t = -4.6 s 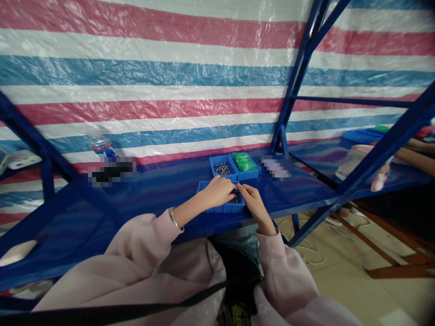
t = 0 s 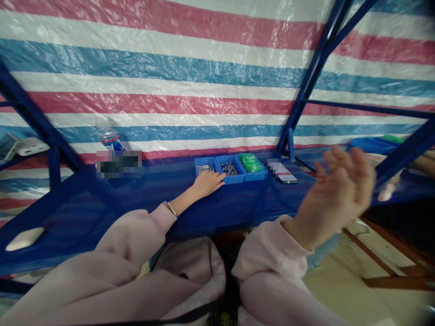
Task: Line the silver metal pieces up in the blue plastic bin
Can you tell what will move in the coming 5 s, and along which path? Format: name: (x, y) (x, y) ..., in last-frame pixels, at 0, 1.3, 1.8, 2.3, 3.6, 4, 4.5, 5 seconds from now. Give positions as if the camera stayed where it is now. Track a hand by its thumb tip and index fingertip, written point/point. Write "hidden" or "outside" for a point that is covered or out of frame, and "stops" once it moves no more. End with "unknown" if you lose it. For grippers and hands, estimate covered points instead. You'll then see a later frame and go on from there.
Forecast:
blue plastic bin: (207, 169) (205, 169) (205, 169) (205, 169) (205, 176) (204, 174) (194, 171) (192, 174)
bunch of silver metal cylinders: (206, 168) (204, 169) (204, 169) (204, 169) (207, 175) (204, 173) (193, 176) (191, 173)
left hand: (223, 183)/(224, 176) (223, 184)/(225, 176) (223, 184)/(224, 176) (221, 185)/(219, 178) (208, 167)/(209, 160) (198, 173)/(198, 166) (187, 175)/(191, 166) (186, 168)/(187, 160)

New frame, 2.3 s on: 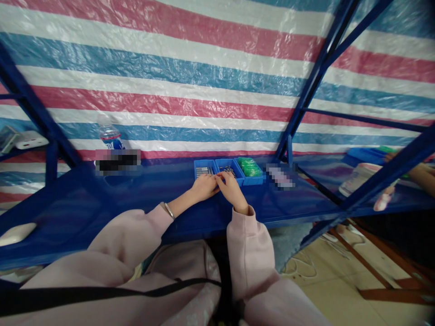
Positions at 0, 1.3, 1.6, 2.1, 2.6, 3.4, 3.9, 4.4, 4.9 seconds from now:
blue plastic bin: (204, 169) (205, 177) (204, 175) (194, 172) (192, 175) stops
bunch of silver metal cylinders: (203, 170) (207, 176) (203, 174) (192, 176) (191, 174) (188, 171) (189, 171) hidden hidden
left hand: (220, 187)/(218, 180) (208, 168)/(209, 162) (198, 174)/(198, 167) (186, 176)/(191, 167) (186, 169)/(188, 161) (181, 165)/(183, 165) (185, 164)/(184, 158) (191, 168)/(190, 159) (190, 168)/(193, 166)
right hand: (217, 177)/(214, 176) (215, 177)/(214, 171) (213, 179)/(211, 174) (185, 181)/(193, 167) (200, 171)/(198, 161) (196, 172)/(197, 164) (195, 169)/(194, 166) (195, 168)/(190, 167) (193, 171)/(189, 170)

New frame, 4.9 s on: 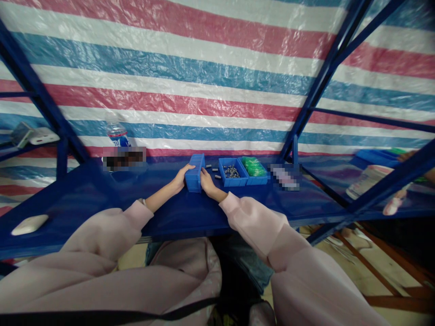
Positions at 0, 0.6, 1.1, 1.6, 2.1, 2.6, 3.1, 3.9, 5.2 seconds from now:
blue plastic bin: (195, 173) (195, 172) (195, 171) (195, 169) (198, 165) (200, 166) (200, 166) (200, 164) (181, 161)
left hand: (194, 166)/(197, 164) (203, 175)/(202, 164) (204, 176)/(202, 161) (202, 176)/(199, 157) (205, 178)/(196, 155) (205, 181)/(198, 156) (203, 181)/(198, 156) (202, 179)/(202, 157) (181, 163)/(171, 156)
right hand: (197, 169)/(194, 168) (199, 170)/(196, 170) (204, 162)/(197, 168) (198, 163)/(201, 169) (202, 161)/(202, 164) (205, 162)/(205, 164) (206, 162)/(205, 165) (206, 161)/(204, 164) (205, 166)/(203, 161)

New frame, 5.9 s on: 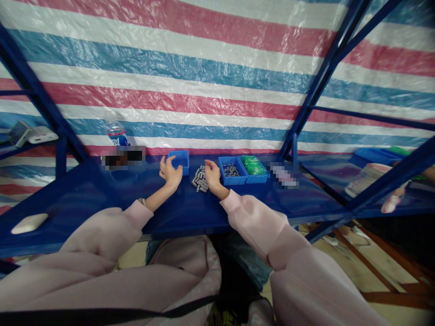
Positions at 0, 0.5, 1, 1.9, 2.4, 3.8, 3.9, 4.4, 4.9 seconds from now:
blue plastic bin: (178, 163) (175, 167) (174, 173) stops
blue plastic bin: (232, 170) (232, 170) (229, 170) (225, 173) (222, 173) (222, 173) (222, 173) (222, 173) (227, 171)
bunch of silver metal cylinders: (200, 178) (200, 178) (209, 175) (204, 171) (199, 172) stops
bunch of small dark metal pieces: (231, 170) (231, 170) (229, 170) (224, 173) (220, 173) (223, 173) stops
left hand: (179, 166)/(175, 157) (188, 171)/(191, 169) (209, 191)/(208, 177) (213, 186)/(212, 173) (210, 185)/(209, 174) (212, 192)/(218, 182) (212, 191)/(220, 181) (213, 187)/(220, 181) (219, 190)/(225, 182)
right hand: (206, 166)/(204, 161) (200, 172)/(201, 165) (233, 178)/(232, 170) (228, 191)/(220, 179) (227, 192)/(217, 180) (227, 180)/(228, 186) (228, 179)/(228, 190) (228, 181)/(228, 177) (223, 181)/(234, 168)

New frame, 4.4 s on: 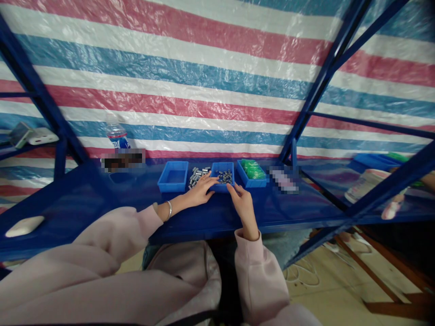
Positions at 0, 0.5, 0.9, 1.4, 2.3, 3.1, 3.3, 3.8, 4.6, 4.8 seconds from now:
blue plastic bin: (222, 177) (227, 174) (229, 176) (229, 175) (227, 174) (225, 174) (225, 174) (223, 174) (210, 173) (212, 173)
bunch of small dark metal pieces: (224, 177) (226, 177) (227, 177) (228, 177) (225, 176) (217, 179) (217, 179) (214, 184) hidden hidden
left hand: (213, 191)/(220, 184) (219, 194)/(225, 186) (217, 193)/(221, 178) (214, 189)/(212, 182) (218, 194)/(215, 179) stops
right hand: (228, 185)/(228, 181) (223, 185)/(234, 172) (226, 185)/(240, 174) (227, 185)/(240, 174) (225, 185)/(231, 170) (220, 190)/(236, 177) (220, 191)/(235, 179) (221, 191)/(231, 176) (216, 192)/(215, 173) (214, 193)/(216, 173)

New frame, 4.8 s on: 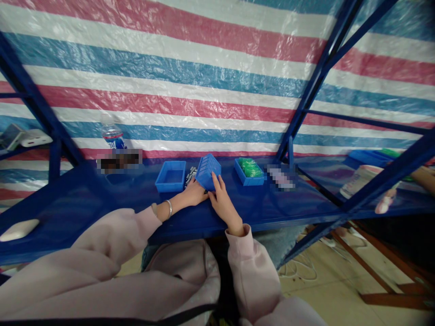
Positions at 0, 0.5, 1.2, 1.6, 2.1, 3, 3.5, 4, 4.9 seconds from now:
blue plastic bin: (209, 172) (213, 172) (212, 171) (212, 170) (216, 166) (182, 157) (174, 167) stops
left hand: (210, 193)/(214, 178) (215, 193)/(217, 177) (218, 190)/(220, 180) (217, 190)/(220, 178) (205, 183)/(216, 179) (174, 171)/(180, 171) (166, 176)/(172, 175) (163, 176)/(170, 176) (181, 179)/(181, 170)
right hand: (211, 192)/(213, 172) (220, 192)/(219, 172) (223, 184)/(219, 174) (223, 184)/(219, 174) (216, 183)/(219, 176) (209, 188)/(217, 177) (211, 190)/(216, 178) (216, 190)/(221, 178) (246, 186)/(257, 174)

